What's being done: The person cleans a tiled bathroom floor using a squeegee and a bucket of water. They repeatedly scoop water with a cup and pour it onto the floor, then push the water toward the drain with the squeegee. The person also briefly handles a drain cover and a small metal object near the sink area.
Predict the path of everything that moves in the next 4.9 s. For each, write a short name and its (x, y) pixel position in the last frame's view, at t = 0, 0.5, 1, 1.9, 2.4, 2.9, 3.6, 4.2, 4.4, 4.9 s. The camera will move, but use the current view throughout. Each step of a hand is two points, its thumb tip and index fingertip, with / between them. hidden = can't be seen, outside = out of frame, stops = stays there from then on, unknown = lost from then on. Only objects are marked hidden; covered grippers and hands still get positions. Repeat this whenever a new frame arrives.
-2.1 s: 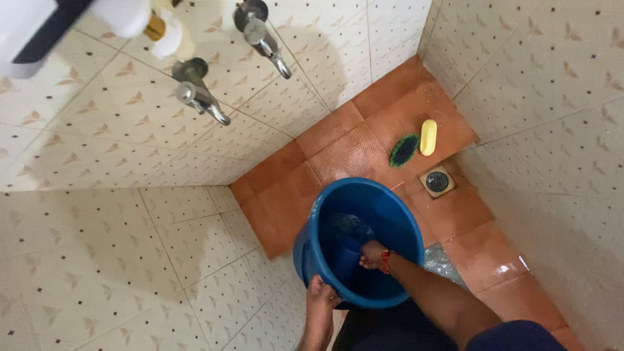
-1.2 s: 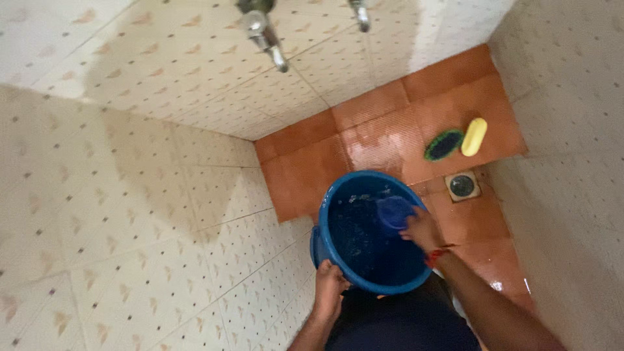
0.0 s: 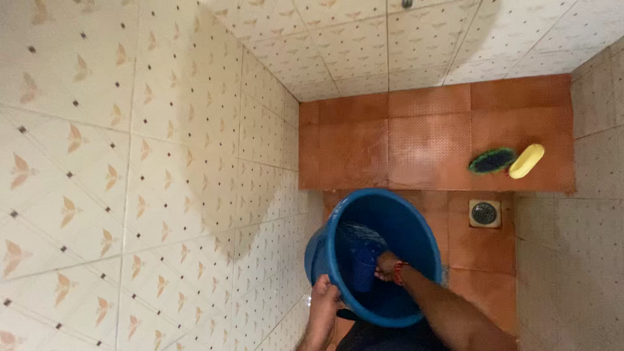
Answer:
blue plastic bucket: (375, 256) (373, 284) (339, 287) (403, 265) (430, 247) (428, 179) (447, 126) (395, 117) stops
small blue plastic mug: (364, 265) (362, 257) (353, 252) (372, 265) (415, 213) (473, 205) (575, 185) (542, 276) (469, 311) (582, 302)
left hand: (337, 287)/(340, 283) (327, 323)/(331, 313) (314, 310)/(317, 310) (365, 281)/(371, 278) (380, 248)/(388, 244) (393, 168)/(392, 171) (414, 103)/(412, 104) (368, 96)/(355, 95) (365, 99)/(353, 96) (455, 171)/(467, 142)
right hand: (375, 260)/(372, 264) (369, 264)/(368, 262) (366, 246)/(363, 245) (387, 261)/(383, 265) (421, 223)/(423, 217) (486, 221)/(486, 203) (612, 203)/(598, 204) (558, 294)/(554, 295) (488, 317)/(475, 313) outside/(606, 327)

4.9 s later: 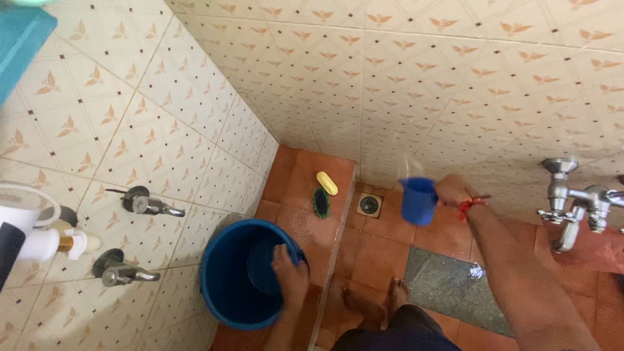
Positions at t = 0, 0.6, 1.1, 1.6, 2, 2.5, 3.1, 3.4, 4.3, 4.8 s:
small blue plastic mug: (418, 201) (478, 320) (476, 241) (451, 287) (400, 270) (260, 270) (273, 279) (281, 279) (295, 271) hidden
left hand: (302, 259)/(283, 245) (410, 278)/(404, 250) (454, 277)/(446, 249) (463, 300)/(464, 280) (403, 286)/(400, 281) (269, 281)/(262, 279) (279, 282)/(277, 284) (285, 277)/(280, 273) (381, 256)/(374, 239) (357, 222)/(358, 206)
right hand: (438, 187)/(435, 193) (491, 310)/(494, 313) (503, 230)/(510, 243) (466, 284)/(460, 287) (434, 271)/(426, 268) (388, 283)/(385, 282) (398, 297)/(393, 295) (400, 294)/(395, 293) (437, 245)/(434, 248) (397, 223)/(398, 226)

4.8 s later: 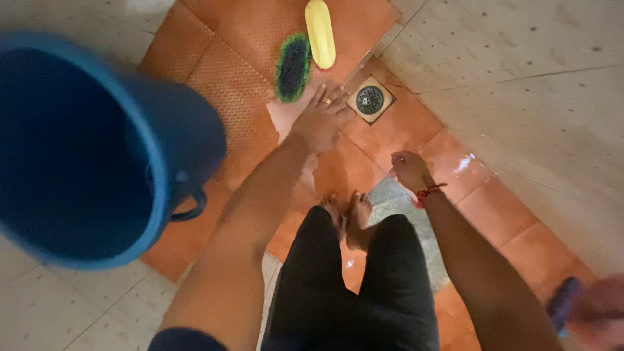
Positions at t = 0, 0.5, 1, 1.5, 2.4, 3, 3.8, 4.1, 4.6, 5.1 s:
left hand: (334, 136)/(350, 107) (340, 114)/(352, 88) (339, 105)/(351, 88) (337, 98)/(350, 84) (336, 94)/(349, 80) stops
right hand: (395, 157)/(392, 159) (380, 121)/(382, 119) (355, 132)/(362, 124) (349, 120)/(353, 113) unknown

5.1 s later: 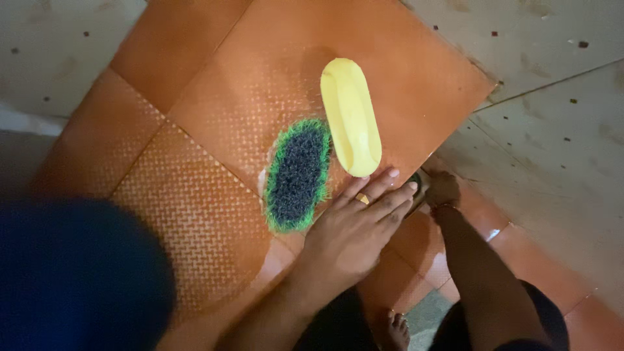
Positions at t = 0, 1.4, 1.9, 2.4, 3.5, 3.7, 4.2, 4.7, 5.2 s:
small thin metal pin: hidden (434, 314) outside hidden hidden hidden hidden hidden hidden
left hand: (387, 230)/(406, 197) (431, 334)/(424, 295) outside unknown
right hand: (428, 175)/(436, 175) (435, 325)/(425, 323) unknown

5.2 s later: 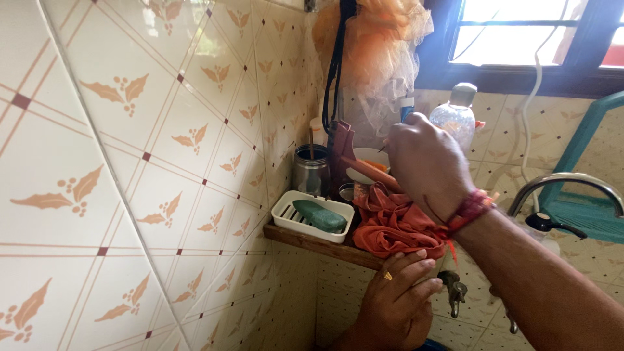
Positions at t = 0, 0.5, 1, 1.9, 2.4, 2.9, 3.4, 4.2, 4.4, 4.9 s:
left hand: (423, 300)/(435, 283) (424, 299)/(432, 285) (430, 299)/(441, 284) outside unknown
right hand: (393, 146)/(401, 145) (372, 140)/(376, 142) (401, 153)/(397, 150) outside unknown

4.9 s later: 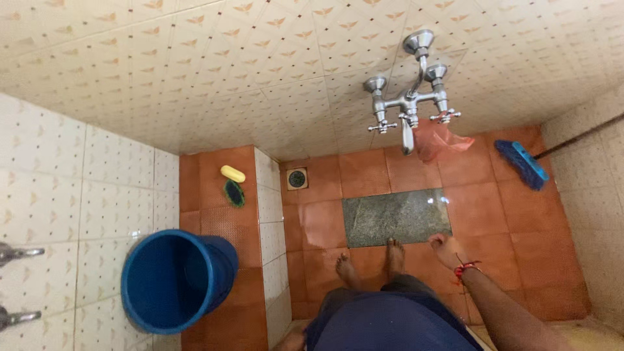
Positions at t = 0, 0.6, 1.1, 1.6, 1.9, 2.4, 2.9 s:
left hand: (313, 320)/(318, 321) (344, 315)/(344, 317) (369, 300)/(363, 296) (368, 305)/(359, 295) (369, 320)/(361, 304) (353, 314)/(362, 311) (359, 305)/(363, 308)
right hand: (427, 238)/(426, 235) (465, 234)/(464, 234) (487, 233)/(482, 235) (489, 240)/(487, 239) (468, 237)/(464, 239) (464, 249)/(461, 249) (455, 241)/(450, 244)

